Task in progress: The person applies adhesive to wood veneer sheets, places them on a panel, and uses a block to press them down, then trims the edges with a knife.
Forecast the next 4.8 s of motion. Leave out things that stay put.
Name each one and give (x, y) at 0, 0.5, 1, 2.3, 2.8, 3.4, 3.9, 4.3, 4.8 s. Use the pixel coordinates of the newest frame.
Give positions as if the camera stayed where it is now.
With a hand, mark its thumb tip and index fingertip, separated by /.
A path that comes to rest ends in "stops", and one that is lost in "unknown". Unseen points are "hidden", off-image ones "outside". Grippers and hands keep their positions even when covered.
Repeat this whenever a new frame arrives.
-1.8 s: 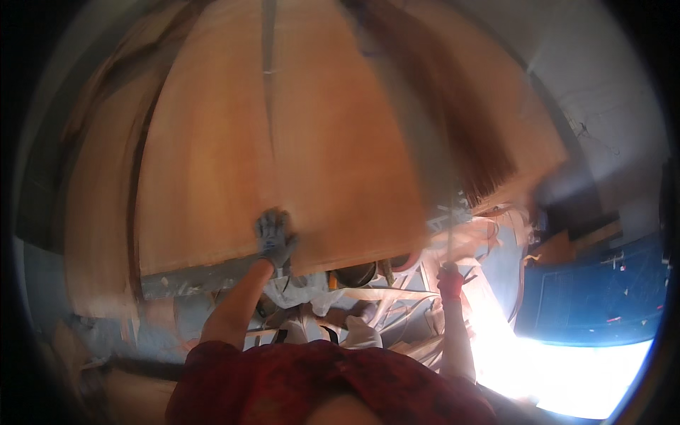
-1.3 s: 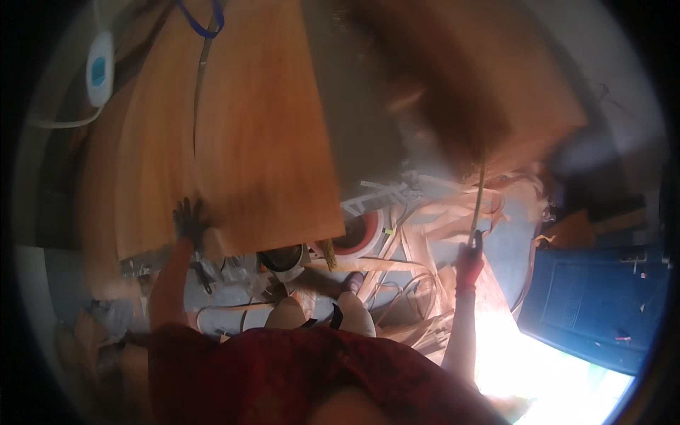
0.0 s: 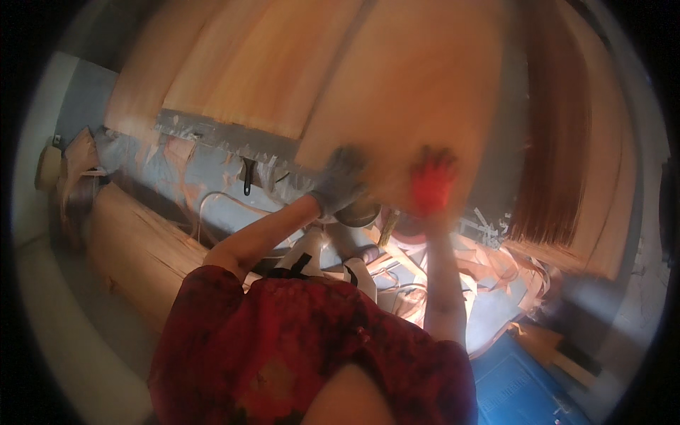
wide wood veneer sheet with swirled grain: (409, 90) (418, 95) (420, 106) (407, 165) stops
wide yellowish wood veneer sheet: (260, 62) (252, 75) (258, 93) (257, 124) stops
strip of white veneer tape: hidden hidden hidden hidden (292, 241) (334, 308) (327, 266) (295, 250) (295, 250)
left hand: (361, 182)/(365, 154) (326, 105)/(310, 82) (347, 127)/(338, 99) (296, 234)/(303, 223) (285, 235)/(293, 233) (309, 265)/(317, 264) (291, 270)/(286, 262) (295, 272)/(290, 265) (273, 241)/(278, 235)

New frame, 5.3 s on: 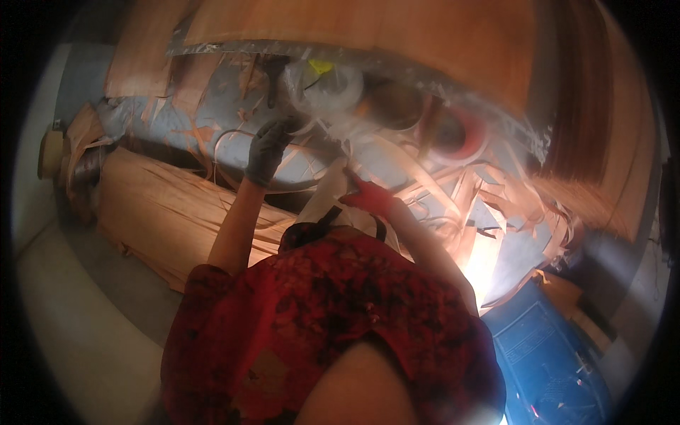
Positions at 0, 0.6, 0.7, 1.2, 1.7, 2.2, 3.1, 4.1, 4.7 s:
strip of white veneer tape: (308, 127) (345, 154) (335, 159) (320, 158) (345, 162) (390, 135) (368, 121) hidden (311, 57)
left hand: (285, 133)/(289, 122) (322, 160)/(331, 155) (326, 159)/(338, 149) (287, 135)/(301, 106) (330, 146)/(347, 123) (379, 119)/(375, 126) (355, 125)/(351, 121) (295, 164)/(299, 157) (299, 76)/(309, 52)
right hand: (342, 202)/(348, 174) (366, 184)/(366, 165) (348, 177)/(347, 156) (349, 173)/(340, 165) (377, 178)/(367, 173) (464, 170)/(466, 159) (398, 144)/(397, 119) (304, 171)/(303, 155) (304, 71)/(309, 59)

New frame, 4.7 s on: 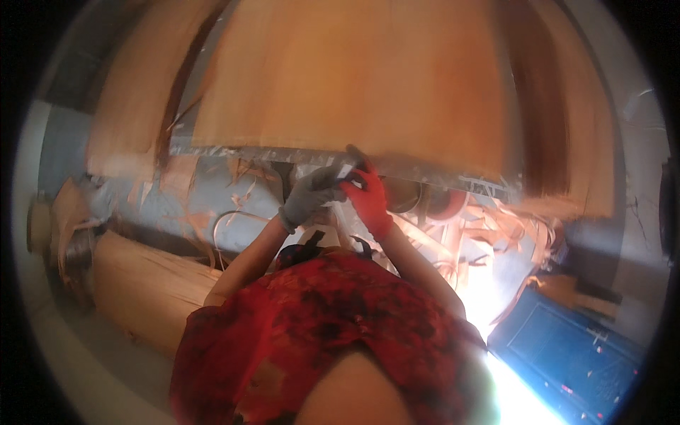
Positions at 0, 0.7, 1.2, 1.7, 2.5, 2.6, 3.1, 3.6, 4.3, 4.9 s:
wide wood veneer sheet with swirled grain: (427, 74) (432, 105) (438, 111) (439, 111) (439, 104) (438, 109) (436, 122) stops
strip of white veneer tape: (344, 173) (373, 160) (374, 166) (376, 162) (373, 164) stops
left hand: (339, 194)/(341, 166) (361, 163)/(375, 153) (364, 169)/(368, 165) (366, 167)/(386, 156) (361, 168)/(380, 156) (362, 168)/(382, 156) (363, 170)/(379, 158) (362, 172)/(379, 160) stops
right hand: (340, 186)/(341, 173) (398, 163)/(402, 140) (400, 169)/(402, 147) (403, 171)/(405, 149) (438, 110)/(451, 96) (439, 107)/(454, 96) (432, 112)/(445, 100) (434, 111)/(446, 96) unknown

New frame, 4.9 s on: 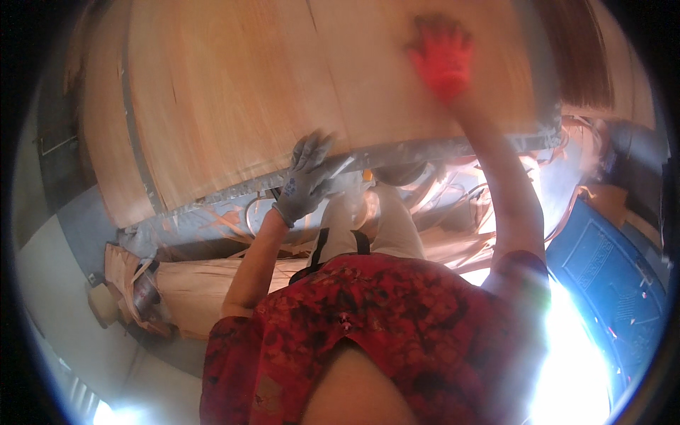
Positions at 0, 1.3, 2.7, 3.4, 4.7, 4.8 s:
wide wood veneer sheet with swirled grain: (425, 57) (430, 62) (433, 55) (429, 64) outside outside
strip of white veneer tape: (340, 167) (342, 171) (343, 140) (340, 140) (363, 191) (384, 203)
left hand: (336, 183)/(348, 156) (336, 178)/(333, 179) (336, 149)/(338, 156) (332, 150)/(334, 156) (352, 210)/(354, 207) (373, 221)/(371, 221)
right hand: (412, 47)/(421, 18) (418, 51)/(427, 23) (382, 165)/(386, 140) (377, 143)/(381, 117) (343, 181)/(341, 145) (344, 182)/(340, 146)

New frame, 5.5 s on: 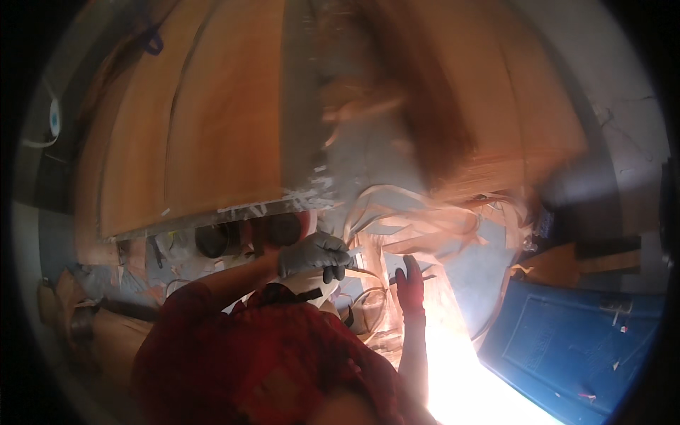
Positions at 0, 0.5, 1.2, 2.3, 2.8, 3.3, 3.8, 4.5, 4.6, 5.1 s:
wide wood veneer sheet with swirled grain: (228, 106) (228, 106) (228, 106) (228, 106) (228, 106) (265, 81) (265, 89) (274, 89) (277, 88) (292, 87)
wide yellowish wood veneer sheet: (143, 122) (143, 122) (143, 122) (161, 67) (156, 90) (171, 85) (160, 99) (168, 92) (168, 92) (180, 92)
strip of white veneer tape: (345, 266) (343, 148) (340, 49) (276, 48) (276, 66) (309, 131) (319, 110) (325, 104) (327, 104) (334, 115)
left hand: (345, 260)/(344, 269) (396, 145)/(397, 153) (346, 50)/(349, 57) (258, 53)/(264, 55) (248, 77)/(248, 83) (274, 146)/(265, 161) (284, 129)/(283, 136) (294, 124)/(295, 126) (298, 123)/(296, 126) (311, 127)/(308, 134)
right hand: (398, 272)/(407, 258) (463, 212)/(465, 203) (416, 52)/(409, 45) (209, 25)/(201, 23) (201, 40)/(191, 41) (213, 26)/(205, 26) (216, 23)/(207, 23) (229, 14)/(220, 13) (230, 13)/(222, 12) (239, 10)/(232, 8)

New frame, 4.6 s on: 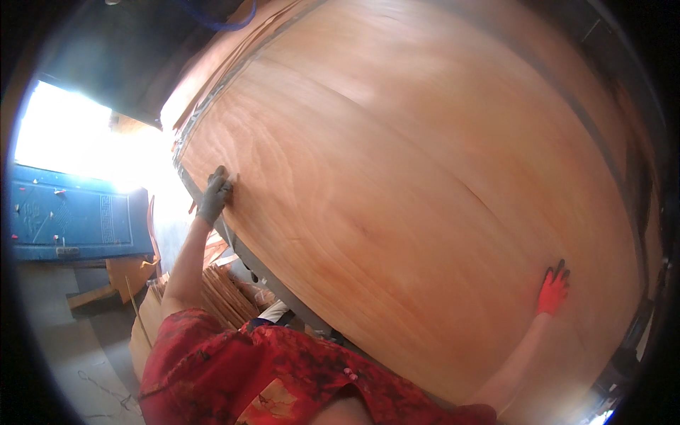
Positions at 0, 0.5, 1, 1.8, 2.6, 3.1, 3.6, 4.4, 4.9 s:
wide wood veneer sheet with swirled grain: (356, 231) (352, 250) (382, 271) (362, 247) stops
wide yellowish wood veneer sheet: (478, 101) (474, 120) (477, 138) (465, 97) stops
strip of white veneer tape: (226, 228) (217, 224) (211, 212) (208, 209) (306, 180) (328, 173) (305, 184) (426, 238) (341, 230)
left hand: (226, 186)/(229, 184) (222, 195)/(224, 190) (213, 199)/(216, 191) (235, 164)/(239, 174) (344, 108)/(349, 115) (362, 122)/(362, 129) (339, 142)/(342, 149) (503, 219)/(490, 229) (473, 218)/(469, 228)
right hand: (552, 272)/(566, 262) (544, 290)/(559, 282) (536, 282)/(555, 276) (404, 169)/(412, 142) (379, 141)/(384, 108) (380, 139)/(376, 104) (373, 140)/(357, 131) (500, 255)/(525, 223) (477, 234)/(480, 208)

